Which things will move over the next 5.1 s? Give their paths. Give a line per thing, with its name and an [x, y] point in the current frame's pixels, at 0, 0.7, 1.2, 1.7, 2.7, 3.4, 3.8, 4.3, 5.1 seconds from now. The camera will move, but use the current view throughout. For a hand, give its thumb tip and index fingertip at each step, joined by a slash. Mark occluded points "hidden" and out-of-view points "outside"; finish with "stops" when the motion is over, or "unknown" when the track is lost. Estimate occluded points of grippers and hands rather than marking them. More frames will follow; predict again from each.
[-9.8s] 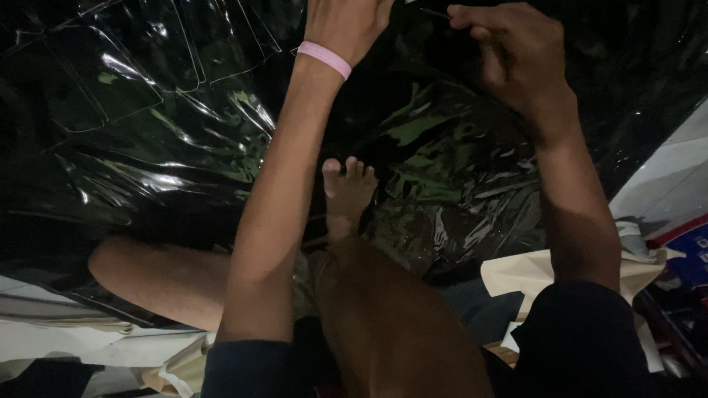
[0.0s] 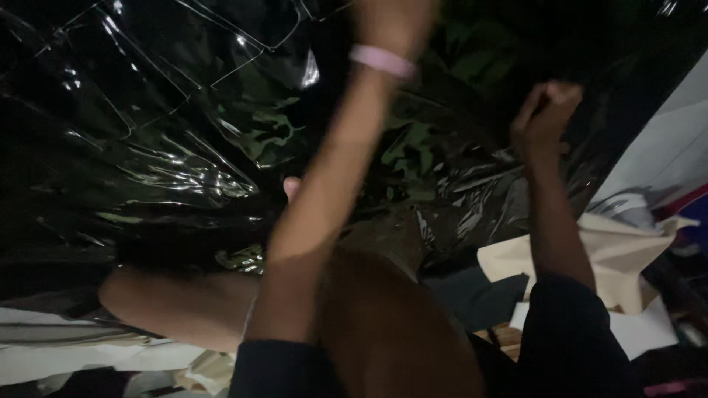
right hand: [547, 82]/[552, 77] [543, 87]/[547, 91] [557, 28]/[566, 22] outside outside outside outside outside outside

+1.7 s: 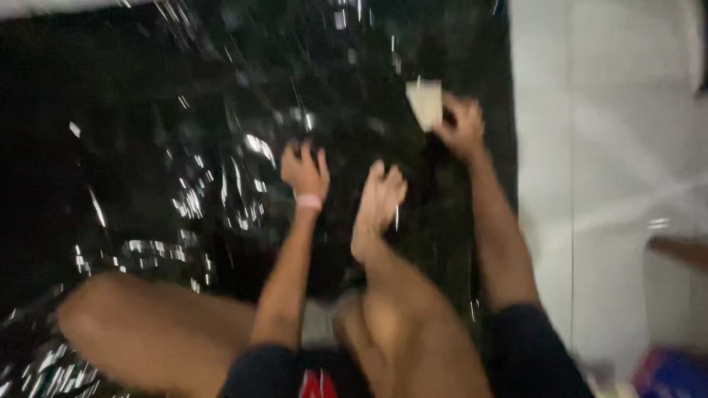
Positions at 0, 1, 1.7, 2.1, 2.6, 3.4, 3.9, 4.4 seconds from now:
beige tapered pattern template: [425, 104] [389, 26] [378, 8] [380, 35] [381, 41] [401, 5] [389, 10] [443, 16]
thin marking pen: hidden hidden hidden hidden hidden [411, 71] [439, 48] hidden
left hand: [323, 140]/[308, 128] [372, 78]/[375, 51] [403, 67]/[399, 41] [404, 83]/[406, 64] [412, 89]/[421, 75] [390, 55]/[400, 31] [380, 57]/[368, 41] [415, 68]/[409, 40]
right hand: [434, 116]/[445, 90] [409, 75]/[415, 44] [417, 65]/[429, 32] [412, 77]/[397, 65] [395, 53]/[398, 43] [432, 78]/[419, 69] [462, 59]/[452, 52] [449, 83]/[459, 49]

